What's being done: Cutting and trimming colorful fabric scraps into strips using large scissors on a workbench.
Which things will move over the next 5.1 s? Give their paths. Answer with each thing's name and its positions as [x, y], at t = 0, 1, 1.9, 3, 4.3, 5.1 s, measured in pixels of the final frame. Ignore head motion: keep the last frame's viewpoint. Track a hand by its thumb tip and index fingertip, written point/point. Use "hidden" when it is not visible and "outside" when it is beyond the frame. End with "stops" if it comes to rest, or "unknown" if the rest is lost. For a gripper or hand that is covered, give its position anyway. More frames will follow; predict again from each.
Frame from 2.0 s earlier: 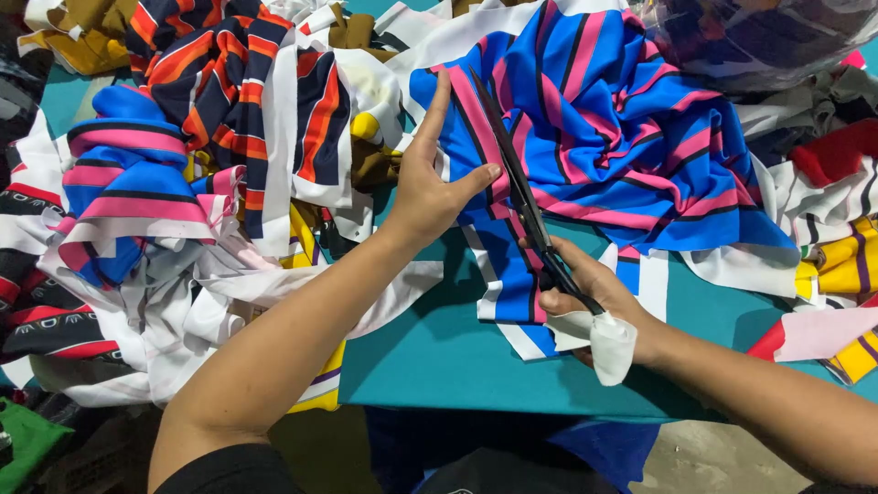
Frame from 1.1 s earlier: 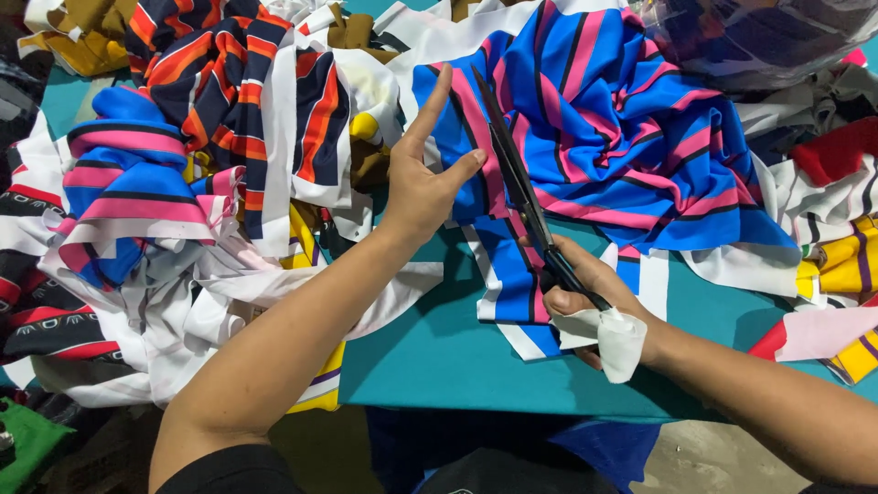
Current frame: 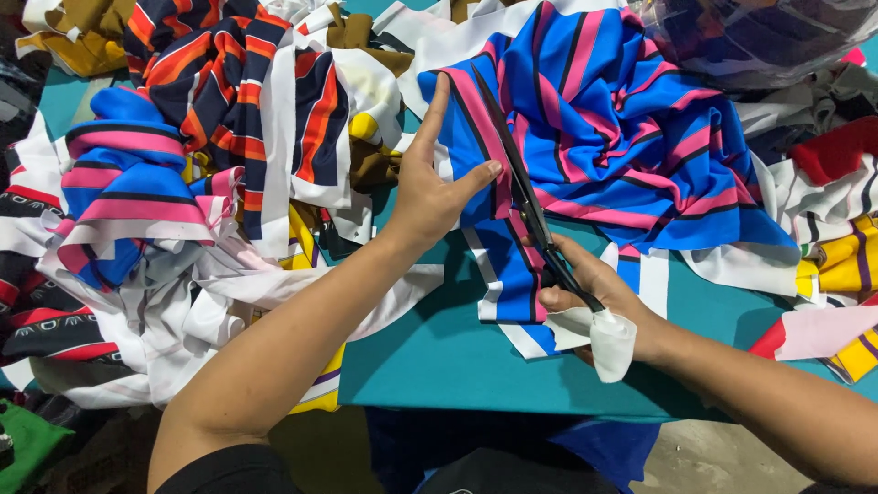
large black scissors: [532, 222] [538, 220] [647, 129] [711, 125] [681, 93] [604, 112]
blue and pink striped fabric: [604, 151] [606, 149] [569, 141] [605, 138] [594, 149] [614, 146]
left hand: [498, 161]/[444, 76] [503, 173]/[456, 85] [447, 122]/[446, 82] [550, 334]/[549, 318] [522, 114]/[517, 96] [433, 98]/[440, 54]
right hand: [540, 295]/[523, 236] [537, 289]/[523, 233] [609, 230]/[638, 108] [699, 209]/[740, 139] [620, 156]/[693, 93] [579, 183]/[624, 106]

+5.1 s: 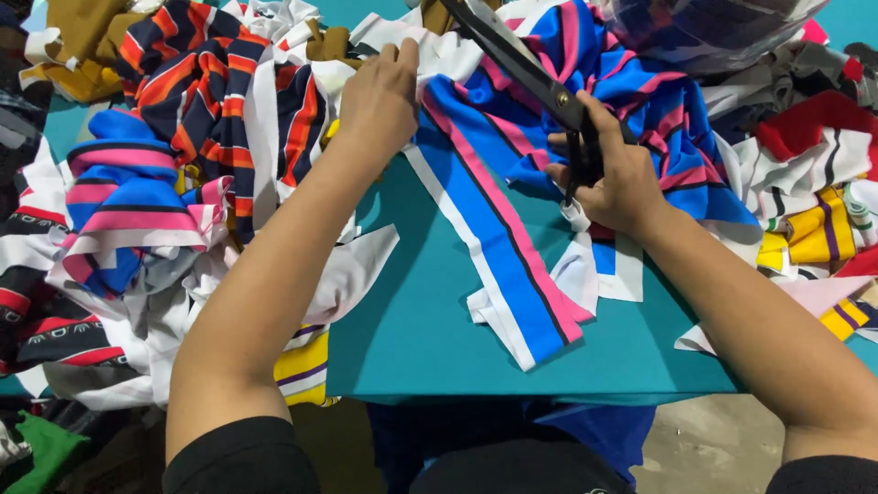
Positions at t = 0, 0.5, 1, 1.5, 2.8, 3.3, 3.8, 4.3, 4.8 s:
large black scissors: [564, 104] [583, 87] [578, 90] [577, 92] [572, 93] [572, 95] [578, 80] [570, 86] [563, 96]
blue and pink striped fabric: [583, 137] [570, 129] [568, 131] [568, 133] [571, 126] [570, 131] [562, 127] [555, 130] [561, 135]
left hand: [408, 101]/[412, 60] [400, 113]/[397, 99] [498, 233]/[491, 230] [447, 158]/[432, 165] [469, 155]/[476, 125] [458, 147]/[483, 133] [454, 137]/[462, 116] [439, 130]/[434, 89] [431, 144]/[448, 135]
right hand: [548, 174]/[580, 97] [565, 155]/[602, 89] [560, 157]/[594, 87] [559, 158]/[594, 88] [557, 159]/[591, 89] [560, 159]/[591, 92] [563, 149]/[604, 69] [559, 155]/[588, 85] [559, 162]/[588, 90]

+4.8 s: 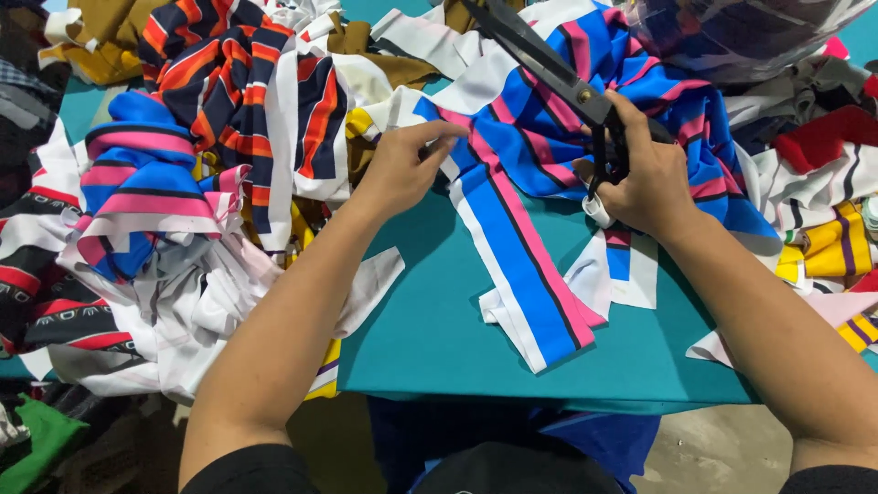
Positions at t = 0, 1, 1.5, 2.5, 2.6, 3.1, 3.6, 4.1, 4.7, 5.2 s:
large black scissors: [587, 99] [617, 91] [554, 35] [555, 167] [547, 189] [574, 195] [563, 209] [535, 204] [522, 218] [523, 217]
left hand: [451, 141]/[469, 133] [456, 142]/[500, 144] [462, 160]/[501, 157] [434, 129]/[440, 74] [438, 128]/[443, 79] [441, 113]/[431, 72] [425, 107]/[409, 64] [444, 120]/[417, 64] [459, 136]/[430, 69] [469, 152]/[438, 74]
right hand: [578, 165]/[613, 93] [615, 173]/[629, 103] [615, 86]/outside [577, 168]/[566, 275] [613, 246]/[543, 199] [667, 233]/[591, 201] [639, 244]/[566, 215] [598, 245]/[529, 222] [564, 278]/[514, 231] [536, 290]/[513, 245]

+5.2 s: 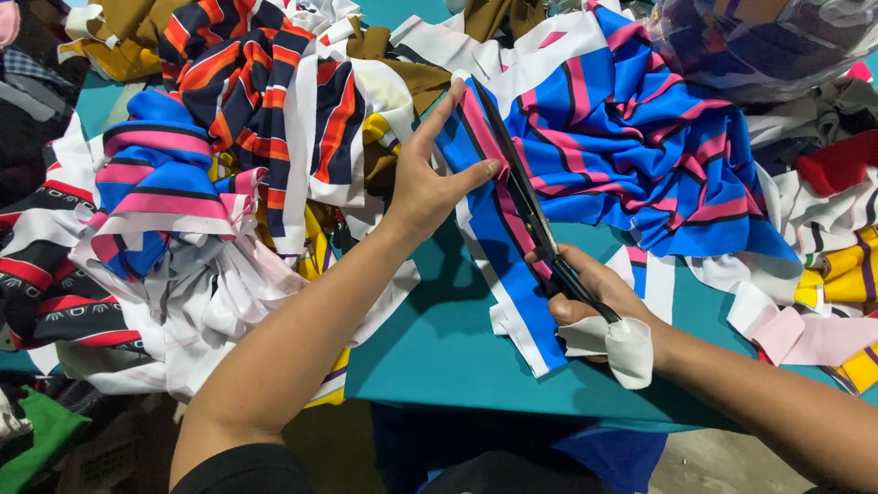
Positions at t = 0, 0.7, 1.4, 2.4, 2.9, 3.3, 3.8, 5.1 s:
left hand: [489, 167]/[459, 87] [495, 172]/[459, 87] [480, 148]/[462, 92] [498, 169]/[461, 91] [507, 179]/[469, 97] [509, 182]/[471, 99] [515, 192]/[478, 101] [541, 213]/[496, 109]

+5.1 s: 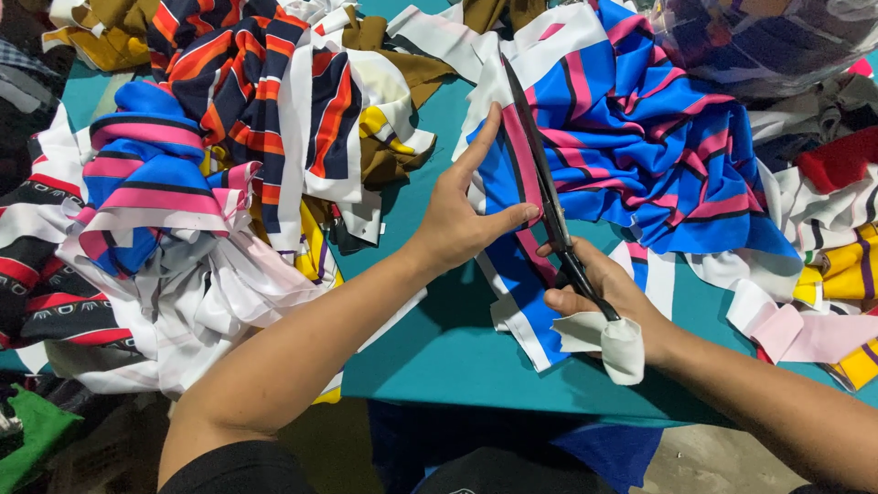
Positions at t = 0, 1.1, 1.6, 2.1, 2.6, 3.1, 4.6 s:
large black scissors: [554, 222] [554, 215] [632, 191] [671, 111] [582, 121] [617, 142] [591, 125]
blue and pink striped fabric: [617, 145] [615, 146] [618, 145] [586, 140] [583, 150] [606, 137] [636, 128]
left hand: [543, 210]/[498, 101] [517, 173]/[503, 113] [419, 117]/[423, 75] [446, 126]/[457, 101] [430, 109]/[447, 81] [490, 169]/[501, 145] [456, 159]/[460, 152]
right hand: [546, 292]/[532, 252] [546, 293]/[538, 239] [621, 291]/[646, 211] [630, 209]/[682, 132] [585, 185]/[604, 117] [579, 200]/[621, 132] [573, 188]/[606, 124]

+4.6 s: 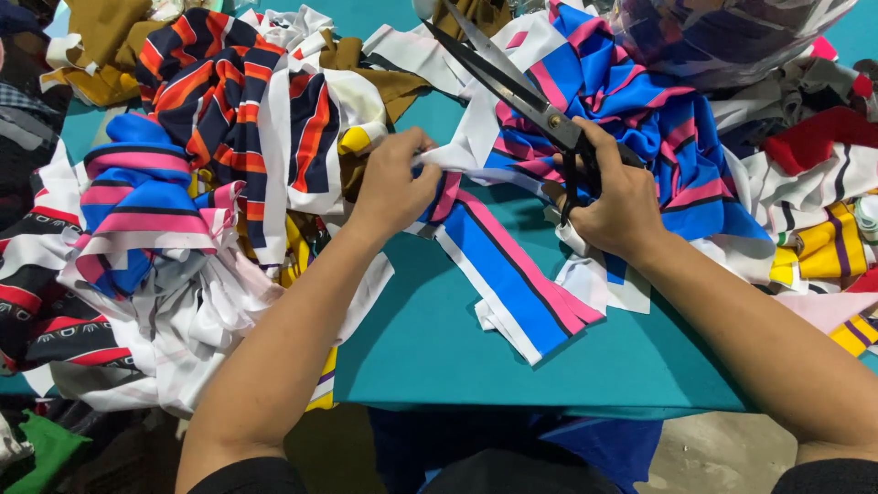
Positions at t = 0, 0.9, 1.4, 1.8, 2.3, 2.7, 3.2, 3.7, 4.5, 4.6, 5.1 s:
large black scissors: [560, 126] [566, 115] [562, 117] [554, 120] [563, 121] [533, 173] [535, 204] [562, 213] [543, 217] [535, 217] [513, 215]
blue and pink striped fabric: [604, 126] [606, 127] [613, 126] [607, 128] [581, 143] [587, 142] [588, 135] [585, 135] [594, 140] [593, 139] [586, 143]
left hand: [435, 168]/[439, 160] [450, 171]/[469, 146] [454, 181]/[487, 175] [439, 164]/[474, 149] [427, 148]/[457, 124] [450, 144]/[462, 131] [424, 142]/[449, 127] [422, 132]/[423, 102] [418, 128]/[397, 80] [425, 134]/[405, 84] [448, 156]/[421, 87]
right hand: [549, 188]/[573, 124] [554, 178]/[578, 114] [557, 184]/[578, 116] [556, 190]/[574, 120] [549, 174]/[537, 101] [603, 213]/[516, 187] [612, 238]/[534, 205] [634, 238]/[574, 313] [622, 248]/[538, 228] [617, 248]/[533, 225] [568, 271]/[512, 223]

